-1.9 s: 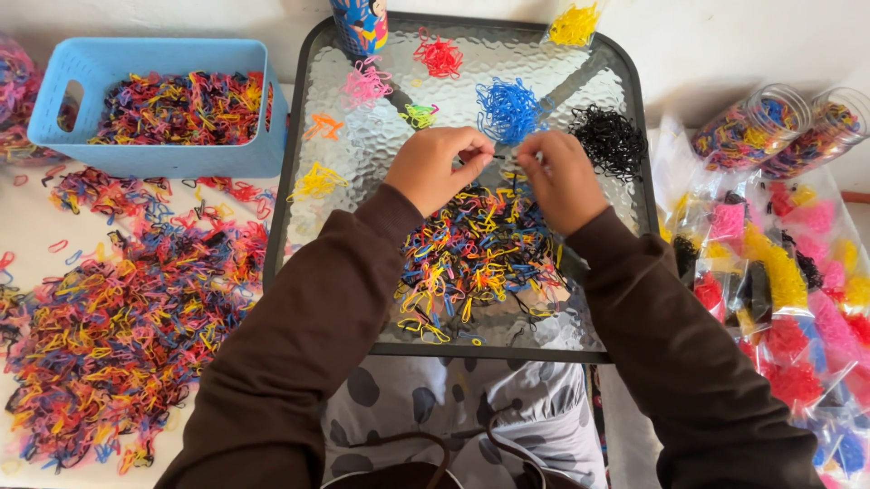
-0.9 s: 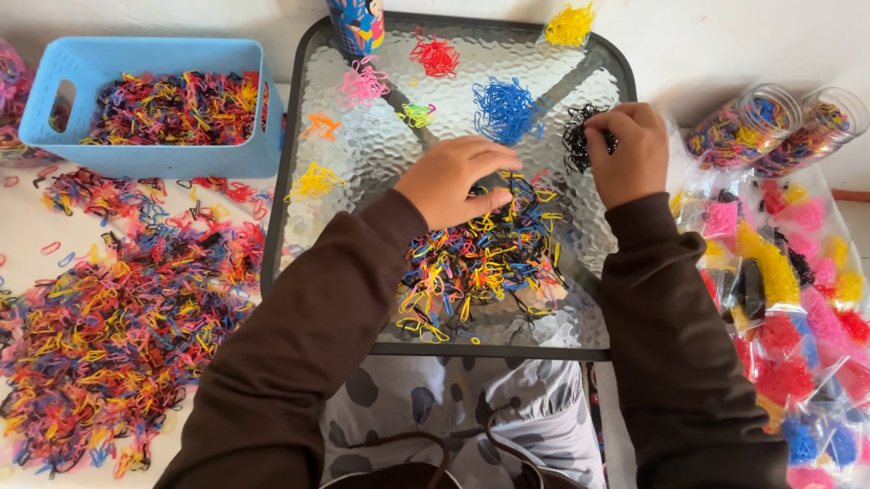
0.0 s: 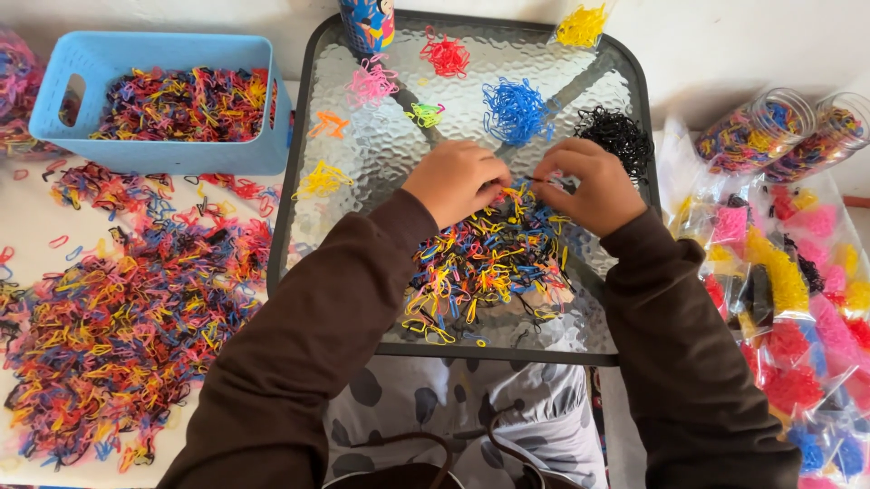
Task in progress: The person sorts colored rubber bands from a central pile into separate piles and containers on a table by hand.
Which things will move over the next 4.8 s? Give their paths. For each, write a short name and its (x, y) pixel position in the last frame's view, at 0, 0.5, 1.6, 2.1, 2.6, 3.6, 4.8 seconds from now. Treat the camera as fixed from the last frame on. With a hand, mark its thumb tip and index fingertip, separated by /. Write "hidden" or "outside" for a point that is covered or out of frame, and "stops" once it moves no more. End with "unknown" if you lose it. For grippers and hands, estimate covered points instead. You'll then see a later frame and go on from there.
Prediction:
blue rubber band: hidden hidden hidden hidden hidden (504, 184) (481, 135)
left hand: (501, 188)/(501, 185) (505, 166)/(509, 166) (480, 144)/(488, 136) (464, 153)/(472, 145) (466, 172)/(468, 141) (517, 160)/(518, 154) (483, 126)/(493, 111)
right hand: (533, 187)/(535, 175) (528, 178)/(526, 169) (583, 134)/(581, 124) (533, 168)/(527, 167) (505, 190)/(496, 184) (510, 178)/(515, 175) (632, 144)/(628, 114)

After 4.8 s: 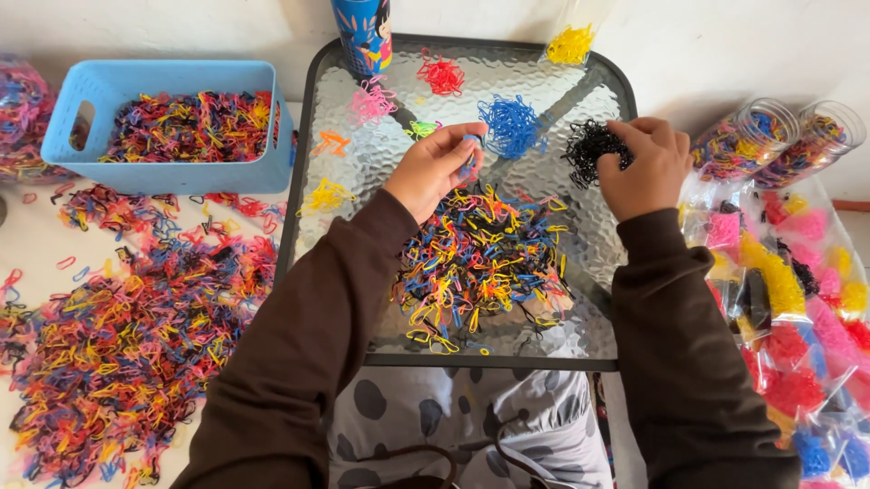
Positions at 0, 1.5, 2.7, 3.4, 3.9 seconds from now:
left hand: (472, 143)/(481, 129) (499, 161)/(496, 162) (530, 153)/(532, 149) (507, 126)/(515, 124) (462, 100)/(498, 111)
right hand: (617, 158)/(612, 128) (509, 181)/(510, 166) (531, 163)/(538, 155) (579, 137)/(588, 143) (550, 151)/(546, 146)

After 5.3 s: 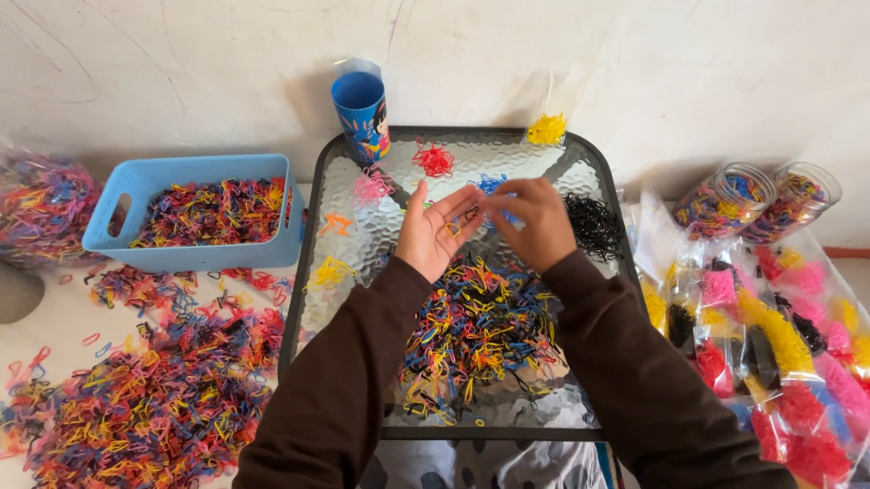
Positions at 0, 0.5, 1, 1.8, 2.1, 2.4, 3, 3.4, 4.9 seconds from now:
yellow rubber band: (453, 228) (464, 226) (476, 223) (467, 214) (464, 212) (459, 207) (456, 220) hidden hidden
left hand: (420, 179)/(471, 187) (427, 185)/(478, 195) (471, 201)/(484, 197) (445, 194)/(468, 185) (453, 209)/(466, 182) (456, 207)/(460, 175) (458, 221)/(462, 183) (362, 211)/(382, 171) (441, 252)/(445, 254)
right hand: (489, 210)/(481, 203) (468, 231)/(471, 226) (487, 210)/(491, 209) (509, 203)/(502, 196) (490, 213)/(480, 203) (487, 213)/(479, 197) (461, 228)/(461, 206) (469, 211)/(468, 208) (468, 240)/(462, 229)

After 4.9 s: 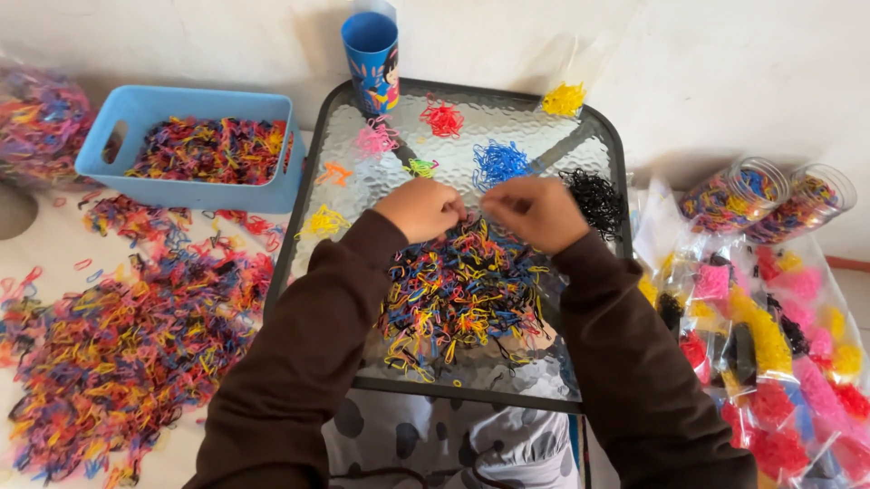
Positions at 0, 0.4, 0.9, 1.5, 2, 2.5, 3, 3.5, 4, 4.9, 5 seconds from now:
blue rubber band: hidden hidden hidden hidden hidden (480, 198) (496, 196) (500, 189) hidden hidden hidden
black rubber band: hidden hidden hidden hidden hidden hidden hidden (490, 205) (482, 176) hidden hidden
left hand: (454, 220)/(457, 223) (458, 215)/(466, 219) (420, 267)/(410, 239) (445, 265)/(449, 250) (457, 198)/(459, 191) (478, 191)/(479, 182) (488, 194)/(487, 184) (492, 193)/(489, 182) (482, 179)/(481, 170) (490, 216)/(498, 210) (489, 214)/(496, 207)
right hand: (483, 211)/(479, 199) (582, 195)/(602, 196) (503, 233)/(492, 217) (484, 246)/(470, 239) (471, 274)/(463, 264) (490, 237)/(483, 233) (500, 206)/(502, 200) (507, 194)/(513, 184) (540, 170)/(538, 149) (531, 194)/(528, 188) (529, 192)/(529, 187)

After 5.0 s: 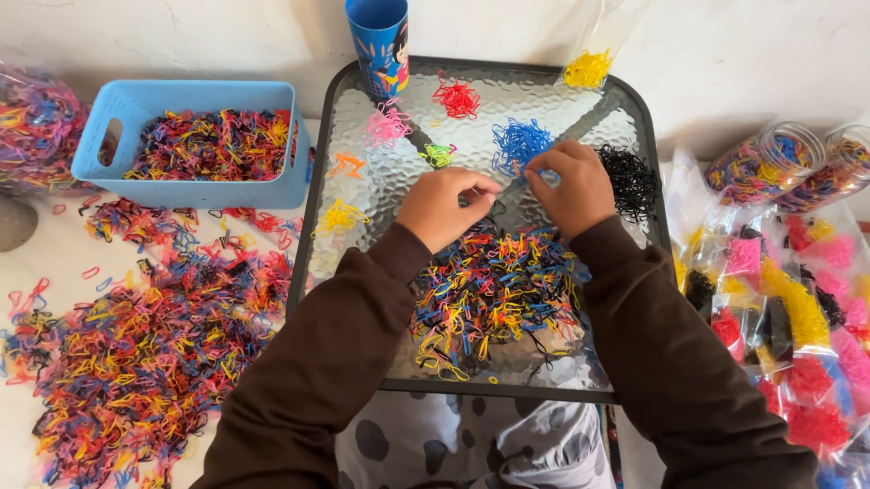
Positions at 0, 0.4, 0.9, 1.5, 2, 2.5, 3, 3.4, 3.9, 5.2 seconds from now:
left hand: (490, 199)/(497, 191) (486, 196)/(494, 187) (494, 184)/(492, 145) (435, 148)/(441, 140) (336, 153)/(339, 150) (423, 198)/(429, 189) (449, 223)/(443, 211) (461, 220)/(457, 211) (442, 191)/(443, 185) (447, 227)/(445, 221)
right hand: (531, 172)/(530, 168) (521, 175)/(521, 168) (510, 168)/(509, 163) (512, 179)/(490, 175) (523, 159)/(505, 153) (491, 194)/(477, 192) (487, 213)/(474, 209) (491, 201)/(482, 195) (481, 209)/(453, 206) (468, 233)/(465, 227)

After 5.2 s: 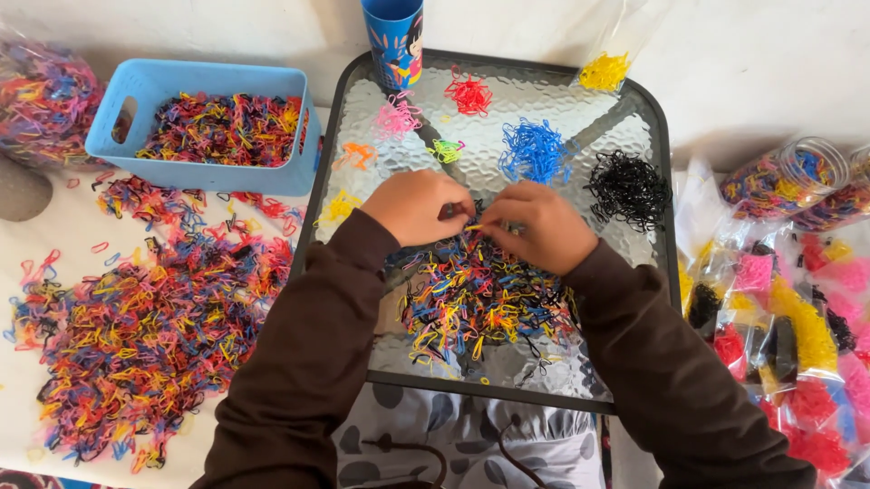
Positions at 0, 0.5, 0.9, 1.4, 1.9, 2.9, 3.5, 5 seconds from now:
yellow rubber band: (474, 227) (481, 200) hidden hidden hidden hidden hidden hidden
left hand: (466, 222)/(463, 216) (470, 204)/(470, 197) (338, 194)/(336, 193) (398, 226)/(405, 219) (424, 244)/(424, 240) (390, 215)/(397, 211) (405, 234)/(421, 211) (425, 218)/(425, 211)
right hand: (486, 230)/(483, 223) (495, 215)/(491, 208) (488, 228)/(481, 226) (484, 222)/(472, 216) (466, 242)/(453, 233) (467, 229)/(455, 219) (466, 228)/(454, 218) (466, 213)/(459, 207)

